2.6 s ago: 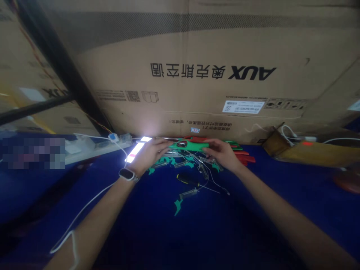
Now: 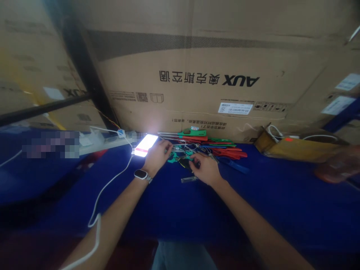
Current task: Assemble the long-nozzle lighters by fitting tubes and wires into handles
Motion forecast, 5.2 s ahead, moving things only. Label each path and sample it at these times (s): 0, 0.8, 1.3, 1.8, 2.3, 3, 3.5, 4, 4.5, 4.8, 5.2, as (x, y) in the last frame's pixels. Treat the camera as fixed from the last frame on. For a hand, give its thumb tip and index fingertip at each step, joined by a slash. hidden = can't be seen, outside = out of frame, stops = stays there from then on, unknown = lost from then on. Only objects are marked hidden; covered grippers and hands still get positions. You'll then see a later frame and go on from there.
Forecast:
metal nozzle tube with wires: hidden (179, 145) (178, 143) (180, 137) (178, 143) (170, 153) (165, 156) (170, 161) stops
left hand: (171, 147)/(171, 149) (168, 145)/(176, 142) (177, 140)/(178, 140) (181, 139)/(184, 138) (180, 144)/(182, 143) (177, 154)/(175, 158) (180, 155)/(178, 158) (194, 157)/(193, 156) (222, 161)/(227, 159) (220, 161)/(225, 157) (206, 147)/(208, 145)
right hand: (191, 162)/(190, 159) (193, 154)/(191, 154) (193, 153)/(192, 154) (182, 151)/(185, 148) (190, 152)/(193, 151) (186, 159)/(185, 158) (188, 161)/(186, 156) (232, 167)/(231, 162) (236, 170)/(236, 164) (236, 170)/(236, 163) (230, 157)/(226, 153)

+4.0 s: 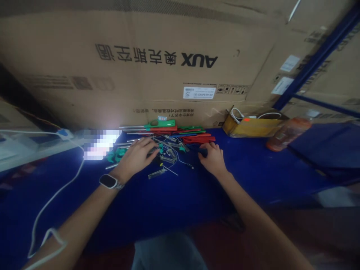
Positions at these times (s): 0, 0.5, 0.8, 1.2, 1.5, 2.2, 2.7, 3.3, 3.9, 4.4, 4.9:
metal nozzle tube with wires: (128, 160) (132, 161) (132, 161) (132, 161) (132, 161) (132, 161) (129, 161) (123, 164) (126, 132) (119, 146) (114, 158)
blue handle half-shell: hidden hidden hidden (183, 135) (182, 134) (145, 147) (126, 154) (121, 153) (140, 164) (139, 168) (139, 168)
left hand: (160, 150)/(160, 149) (192, 150)/(196, 146) (190, 150)/(195, 145) (176, 138)/(177, 135) (178, 136)/(178, 136) (138, 148)/(139, 143) (122, 159)/(123, 150) (118, 157)/(119, 149) (137, 168)/(137, 160) (134, 161)/(136, 156) (125, 159)/(133, 152)
right hand: (201, 154)/(200, 149) (205, 156)/(205, 150) (205, 156)/(204, 149) (199, 145)/(196, 141) (188, 138)/(187, 134) (159, 143)/(155, 143) (148, 161)/(146, 153) (141, 161)/(142, 161) (148, 138)/(149, 138) (130, 149)/(138, 152) (127, 151)/(131, 150)

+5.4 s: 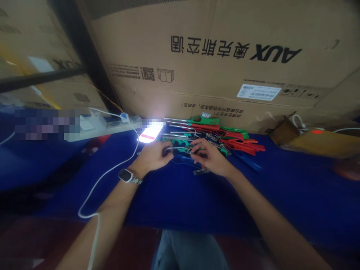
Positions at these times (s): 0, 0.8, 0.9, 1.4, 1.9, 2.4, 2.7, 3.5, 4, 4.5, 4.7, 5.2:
metal nozzle tube with wires: (168, 149) (163, 154) (163, 154) (166, 151) (166, 153) (167, 153) (168, 154) (166, 154) (165, 155) (165, 153) (169, 152) (173, 150)
left hand: (172, 153)/(171, 154) (183, 160)/(178, 159) (184, 159)/(179, 161) (182, 158)/(181, 159) (182, 158)/(182, 160) (185, 158)/(184, 160) (184, 159)/(184, 160) (183, 158)/(183, 161) (183, 159)/(182, 161) (186, 158)/(183, 161) (185, 158)/(182, 161) (186, 155)/(180, 160)
right hand: (191, 158)/(190, 145) (190, 159)/(186, 150) (190, 158)/(187, 148) (190, 158)/(188, 149) (189, 162)/(186, 158) (188, 162)/(188, 160) (190, 161)/(190, 158) (191, 160)/(190, 158) (190, 160)/(191, 160) (190, 157)/(189, 154) (192, 155)/(188, 149) (192, 161)/(188, 157)

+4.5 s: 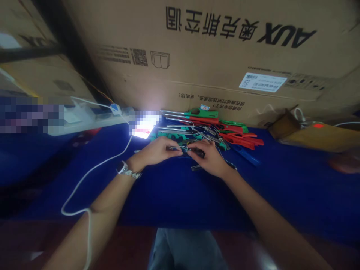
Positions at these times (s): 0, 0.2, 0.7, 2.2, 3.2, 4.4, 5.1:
metal nozzle tube with wires: (161, 149) (165, 148) (170, 145) (166, 141) (163, 147) (159, 153) (159, 152)
left hand: (183, 154)/(181, 157) (183, 154)/(180, 157) (183, 151)/(177, 156) (174, 142)/(175, 138) (175, 149)/(178, 149) (180, 153)/(184, 150) (183, 153)/(183, 153)
right hand: (188, 153)/(186, 150) (190, 151)/(186, 144) (190, 156)/(186, 153) (196, 151)/(194, 147) (194, 152)/(191, 149) (192, 155)/(190, 157) (192, 159)/(188, 155)

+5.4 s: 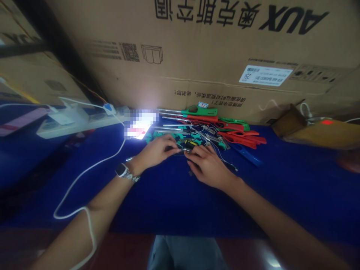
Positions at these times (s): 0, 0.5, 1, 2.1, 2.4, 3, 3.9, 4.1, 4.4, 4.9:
metal nozzle tube with wires: (153, 153) (153, 155) (150, 157) (154, 161) stops
left hand: (180, 150)/(178, 152) (178, 152)/(176, 154) (176, 157)/(178, 155) (179, 158)/(180, 158) (178, 158)/(179, 157) (178, 160)/(180, 158) (179, 160)/(182, 159) (179, 160)/(182, 160) (180, 161)/(182, 158) (180, 160)/(181, 157)
right hand: (189, 161)/(183, 155) (191, 161)/(183, 155) (193, 154)/(186, 150) (191, 155)/(187, 155) (191, 155)/(187, 154) (192, 154)/(187, 153) (196, 159)/(194, 156) (198, 157)/(196, 157) (198, 160)/(195, 159) (192, 163)/(189, 165)

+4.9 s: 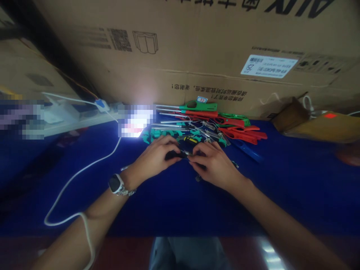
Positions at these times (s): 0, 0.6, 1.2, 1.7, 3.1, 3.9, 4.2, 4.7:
left hand: (180, 159)/(180, 155) (179, 155)/(181, 155) (179, 161)/(183, 162) (177, 162)/(185, 161) (180, 162)/(178, 158) (180, 162)/(177, 169) stops
right hand: (192, 161)/(189, 163) (190, 163)/(186, 163) (190, 171)/(185, 162) (196, 162)/(192, 156) (189, 166)/(192, 165) (193, 162)/(194, 164) (192, 161)/(193, 162) (193, 164)/(191, 167)

